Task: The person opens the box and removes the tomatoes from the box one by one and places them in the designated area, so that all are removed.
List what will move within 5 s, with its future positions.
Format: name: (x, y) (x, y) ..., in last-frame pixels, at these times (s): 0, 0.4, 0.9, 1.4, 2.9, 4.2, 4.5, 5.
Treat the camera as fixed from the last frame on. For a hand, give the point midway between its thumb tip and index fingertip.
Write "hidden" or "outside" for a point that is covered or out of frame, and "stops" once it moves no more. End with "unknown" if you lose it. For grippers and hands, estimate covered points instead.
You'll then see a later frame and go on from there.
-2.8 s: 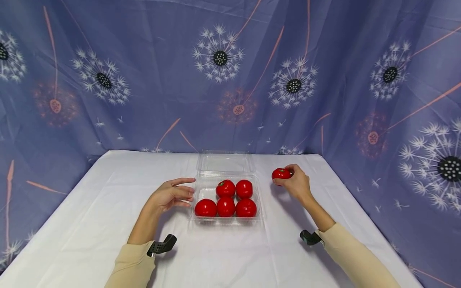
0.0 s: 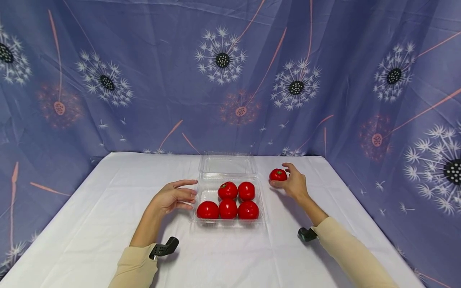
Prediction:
right hand: (279, 174) (288, 169) (273, 172) (245, 174) (223, 187) (220, 193) (220, 193) (221, 185)

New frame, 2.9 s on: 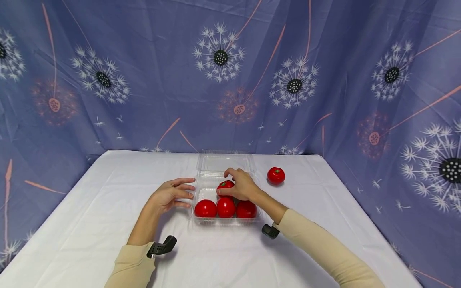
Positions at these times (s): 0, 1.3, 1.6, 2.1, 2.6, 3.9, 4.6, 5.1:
red tomato: (225, 190) (224, 190) (224, 190) (223, 185) (230, 176) (274, 162) (298, 168) (299, 172)
right hand: (221, 186) (218, 191) (218, 191) (219, 184) (226, 174) (272, 159) (299, 163) (300, 168)

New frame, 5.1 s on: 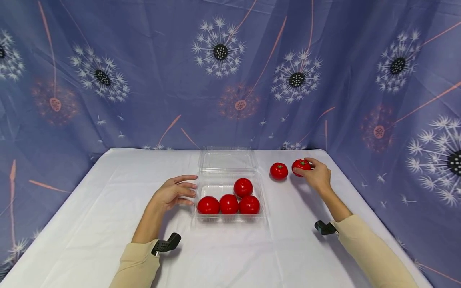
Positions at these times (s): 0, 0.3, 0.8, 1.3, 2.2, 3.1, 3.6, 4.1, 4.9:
right hand: (303, 163) (302, 166) (300, 168) (299, 170) (300, 169) (291, 158) (264, 166) (246, 175) (240, 185)

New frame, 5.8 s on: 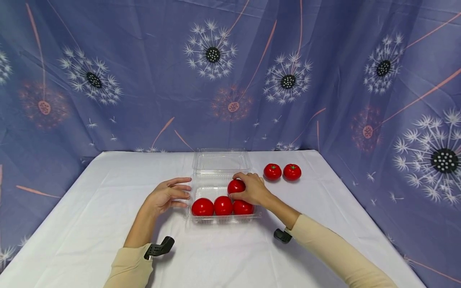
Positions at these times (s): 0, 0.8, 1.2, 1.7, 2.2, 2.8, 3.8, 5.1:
red tomato: (236, 189) (236, 189) (236, 188) (236, 186) (239, 174) (251, 172) (261, 173) (274, 176)
right hand: (231, 189) (231, 190) (231, 189) (231, 186) (236, 171) (249, 170) (258, 171) (273, 176)

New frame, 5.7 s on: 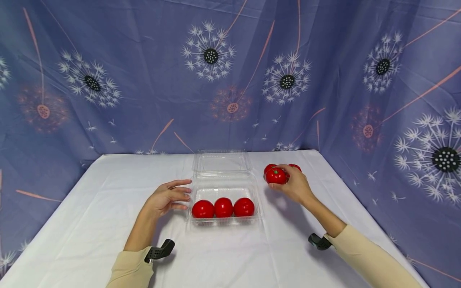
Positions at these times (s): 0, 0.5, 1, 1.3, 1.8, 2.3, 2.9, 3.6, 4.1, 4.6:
red tomato: (277, 177) (279, 182) (280, 187) stops
right hand: (275, 177) (278, 182) (279, 187) (279, 188) (278, 188) (277, 188) (274, 177) (247, 190) (242, 200) (241, 204)

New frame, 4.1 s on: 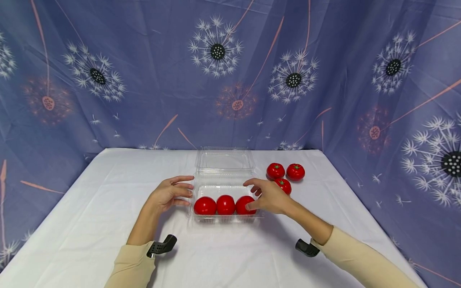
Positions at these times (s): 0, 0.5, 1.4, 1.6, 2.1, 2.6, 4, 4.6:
red tomato: (246, 206) (246, 206) (246, 206) (246, 206) (245, 206) (246, 205) (244, 189) (244, 188)
right hand: (245, 199) (244, 203) (240, 205) (240, 205) (240, 207) (240, 207) (241, 191) (240, 190)

